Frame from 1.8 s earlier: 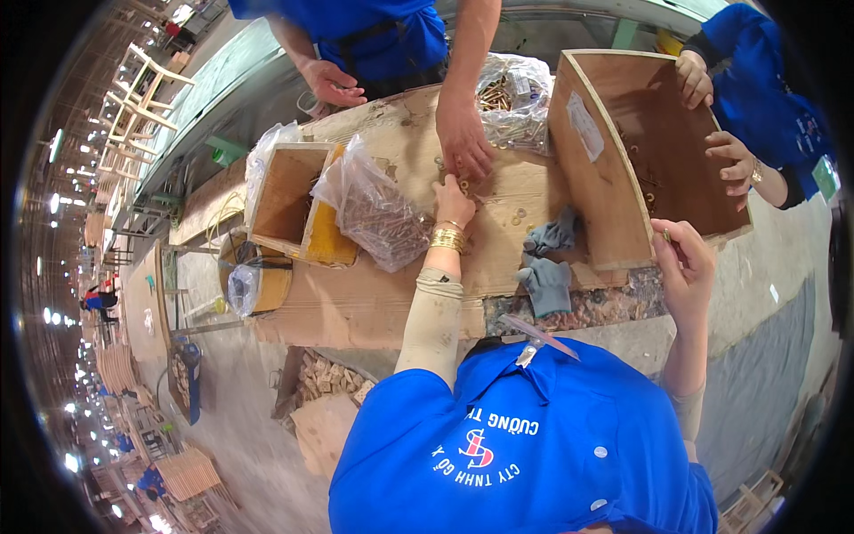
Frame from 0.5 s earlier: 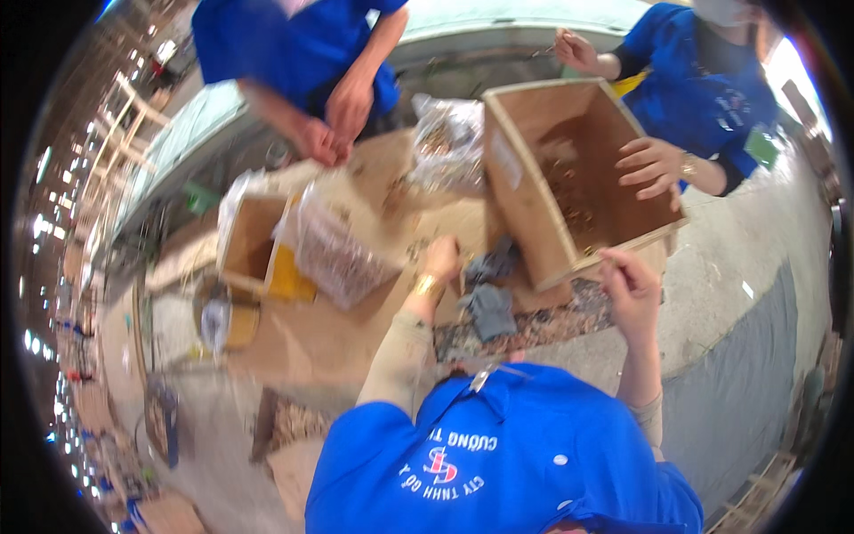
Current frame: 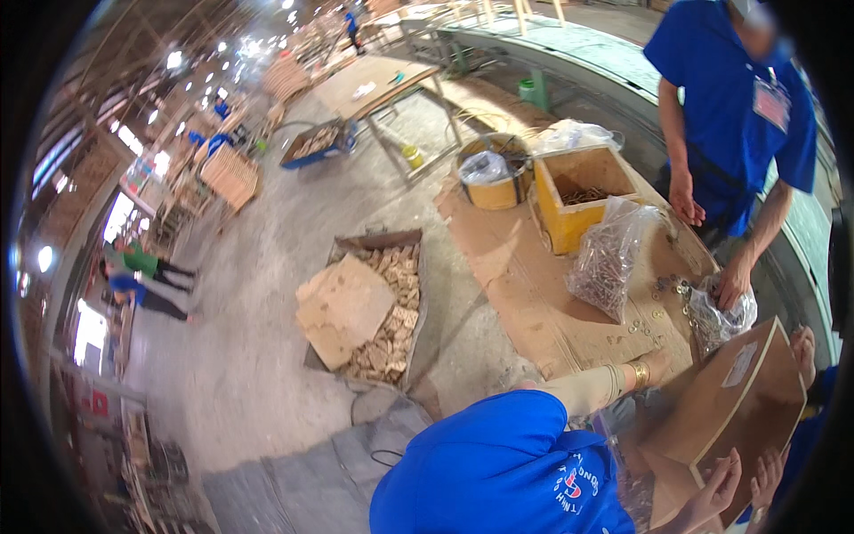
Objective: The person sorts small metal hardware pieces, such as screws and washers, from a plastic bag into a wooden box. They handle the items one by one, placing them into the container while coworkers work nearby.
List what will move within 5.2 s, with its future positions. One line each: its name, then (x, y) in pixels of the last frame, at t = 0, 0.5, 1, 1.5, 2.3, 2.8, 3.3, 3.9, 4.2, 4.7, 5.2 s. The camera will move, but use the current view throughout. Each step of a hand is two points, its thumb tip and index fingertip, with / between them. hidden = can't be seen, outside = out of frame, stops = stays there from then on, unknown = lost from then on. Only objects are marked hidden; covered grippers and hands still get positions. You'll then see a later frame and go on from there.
brass bolt: hidden hidden hidden (724, 435) (719, 480) (715, 486) (709, 490) (745, 445) (745, 438) (741, 441) (736, 441)
small brass washers: hidden hidden hidden hidden (648, 334) (646, 328) hidden hidden hidden (735, 438) (676, 411)
left hand: (659, 374)/(664, 364) (650, 371)/(653, 364) (648, 370)/(652, 363) (642, 346)/(648, 340) (641, 344)/(643, 337) (646, 328)/(644, 322) (652, 324)/(649, 323) (750, 429)/(751, 424) (751, 425)/(748, 425) (739, 439)/(740, 442) (744, 433)/(746, 437)
right hand: (729, 455)/(735, 446) (730, 436)/(736, 423) (725, 437)/(731, 425) (717, 434)/(724, 421) (715, 474)/(722, 466) (711, 479)/(718, 472) (704, 487)/(713, 477) (743, 456)/(753, 445) (739, 454)/(745, 447) (744, 452)/(746, 448) (766, 452)/(772, 443)

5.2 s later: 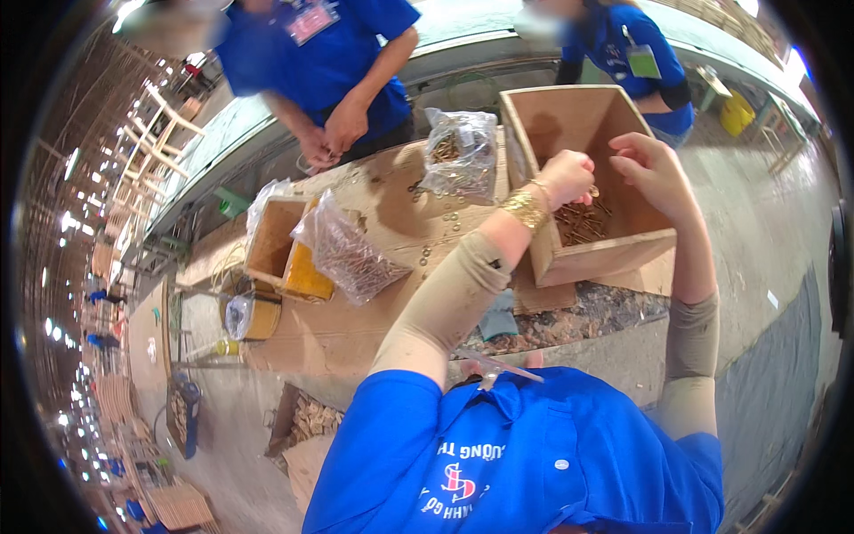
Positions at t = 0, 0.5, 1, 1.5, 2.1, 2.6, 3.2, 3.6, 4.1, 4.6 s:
handful of brass bolts: hidden hidden hidden hidden hidden (474, 237) (500, 260) (480, 266) (472, 260) (474, 272)
small brass washers: (515, 253) (457, 300) (413, 332) (411, 335) (426, 296) (445, 246) (462, 240) (461, 256) (423, 268) (438, 283)
left hand: (587, 181)/(597, 178) (433, 271)/(436, 262) (410, 322)/(415, 316) (405, 328)/(410, 322) (412, 294)/(420, 290) (455, 249)/(463, 233) (479, 235)/(483, 237) (475, 250)/(474, 240) (424, 272)/(426, 258) (441, 270)/(450, 266)
right hand: (619, 161)/(617, 149) (442, 117)/(441, 115) (457, 150)/(458, 142) (455, 142)/(458, 141) (488, 142)/(488, 137) (474, 247)/(467, 244) (512, 236)/(491, 243) (488, 234)/(473, 239) (469, 244)/(457, 241) (460, 283)/(461, 283)

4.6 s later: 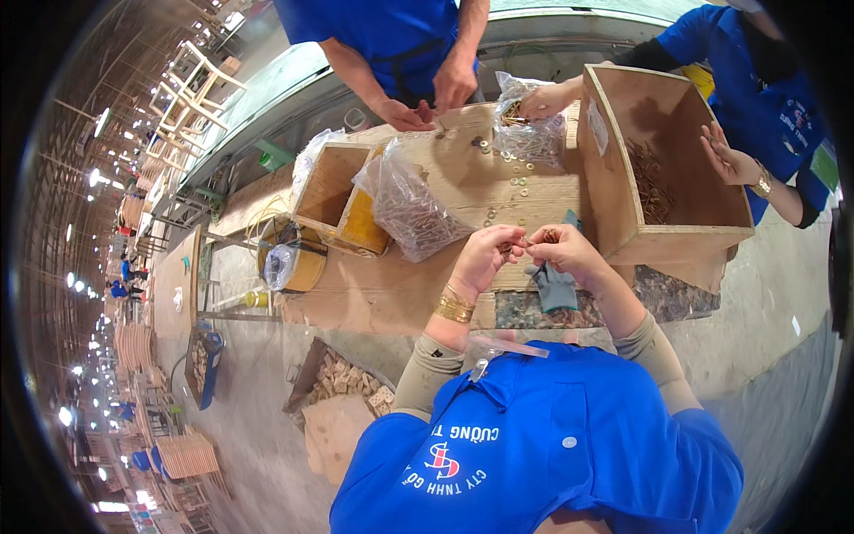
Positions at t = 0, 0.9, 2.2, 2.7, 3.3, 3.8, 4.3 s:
handful of brass bolts: (547, 239) hidden hidden (691, 166) hidden hidden hidden
small brass washers: (507, 247) hidden hidden (663, 164) hidden hidden hidden
left hand: (513, 233)/(521, 231) (535, 241)/(535, 250) (656, 171)/(657, 163) (659, 164)/(666, 162) (663, 168)/(664, 179) (574, 160)/(579, 154) (574, 180)/(581, 183)
right hand: (533, 248)/(532, 249) (537, 243)/(538, 239) (683, 166)/(691, 160) (681, 158)/(692, 154) (706, 152)/(692, 146) (695, 152)/(677, 145) (630, 148)/(620, 151)

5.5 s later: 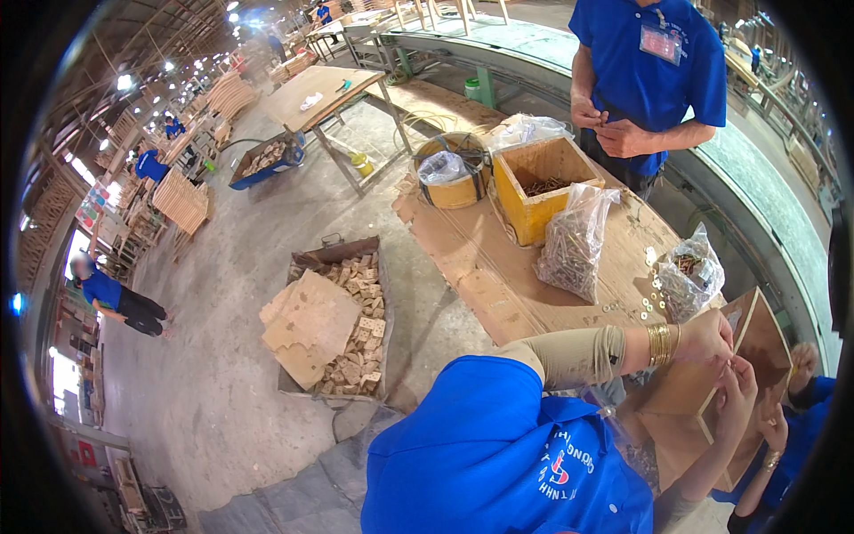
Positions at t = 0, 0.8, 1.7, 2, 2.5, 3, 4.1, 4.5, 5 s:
left hand: (727, 358)/(723, 358) (740, 395)/(738, 398) (733, 405)/(739, 406) (735, 409)/(739, 411) (733, 415)/(736, 414) (739, 411)/(740, 413) (746, 422)/(739, 424) (716, 353)/(723, 352) (665, 363)/(665, 363)
right hand: (731, 364)/(731, 367) (741, 404)/(738, 408) (756, 408)/(755, 411) (754, 415)/(757, 416) (741, 418)/(748, 412) (757, 470)/(753, 460) (752, 430)/(750, 415) (749, 423)/(750, 409) (736, 410)/(735, 402)

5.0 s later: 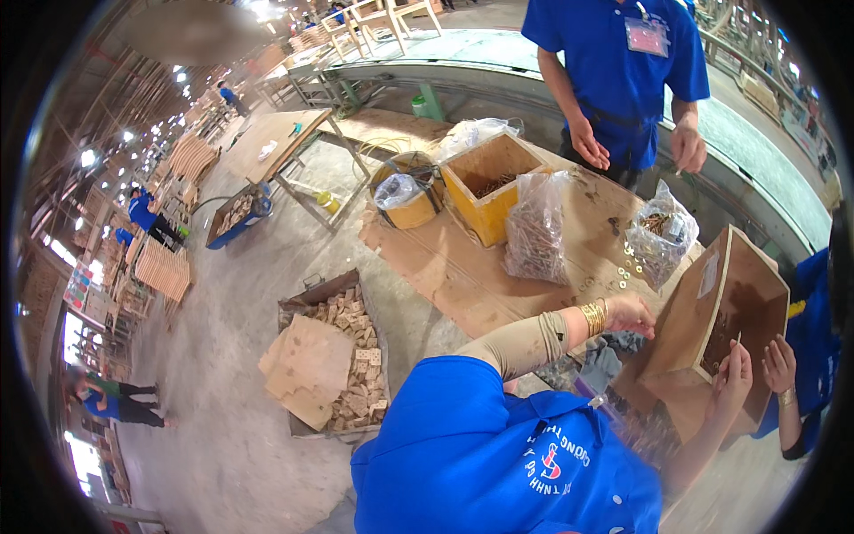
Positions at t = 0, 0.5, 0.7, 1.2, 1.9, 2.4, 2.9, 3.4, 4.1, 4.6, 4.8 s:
small brass washers: hidden hidden (738, 334) hidden hidden hidden hidden (610, 229) hidden hidden hidden
left hand: (653, 325)/(654, 324) (718, 309)/(722, 311) (741, 326)/(740, 331) (742, 359)/(742, 368) (746, 350)/(750, 341) (618, 237)/(617, 225) (626, 226)/(623, 225) (610, 229)/(610, 228) (726, 290)/(730, 289) (734, 325)/(733, 326) (732, 326)/(734, 328)
right hand: (738, 351)/(735, 344) (736, 361)/(736, 357) (746, 361)/(745, 362) (749, 367)/(747, 365) (763, 362)/(760, 358) (754, 372)/(753, 369) (749, 369)/(750, 367) (750, 368)/(752, 366) (739, 341)/(736, 339) (753, 343)/(749, 347) (763, 340)/(761, 341)

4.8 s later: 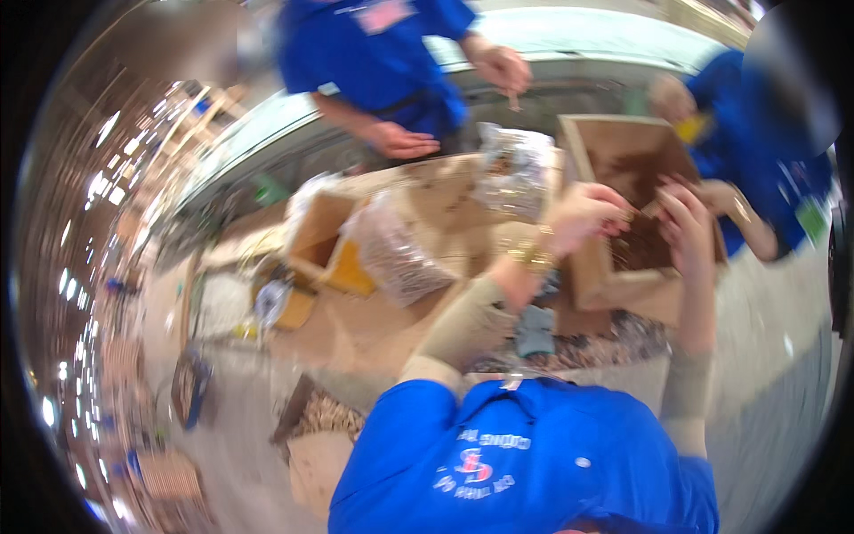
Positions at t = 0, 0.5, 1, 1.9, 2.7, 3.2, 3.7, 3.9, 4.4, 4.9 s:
handful of brass bolts: hidden (671, 212) (670, 232) hidden hidden hidden hidden hidden hidden hidden
small brass washers: hidden (634, 219) (629, 213) (641, 206) (642, 215) (641, 212) (638, 217) (637, 220) (634, 226) (653, 227)
brass bolt: hidden hidden hidden hidden hidden hidden (653, 223) (641, 238) (648, 225) (655, 228)
left hand: (621, 211)/(625, 209) (630, 213)/(634, 212) (630, 212)/(632, 212) (639, 202)/(640, 199) (642, 211)/(645, 211) (639, 213)/(641, 207) (622, 197)/(623, 196) (628, 237)/(631, 233) (631, 229)/(634, 228) (649, 221)/(654, 223)
right hand: (666, 196)/(664, 198) (652, 203)/(652, 207) (666, 207)/(655, 200) (658, 211)/(656, 207) (654, 204)/(649, 200) (668, 217)/(666, 191) (654, 230)/(646, 212) (651, 242)/(646, 226) (658, 228)/(655, 226) (666, 224)/(666, 212)

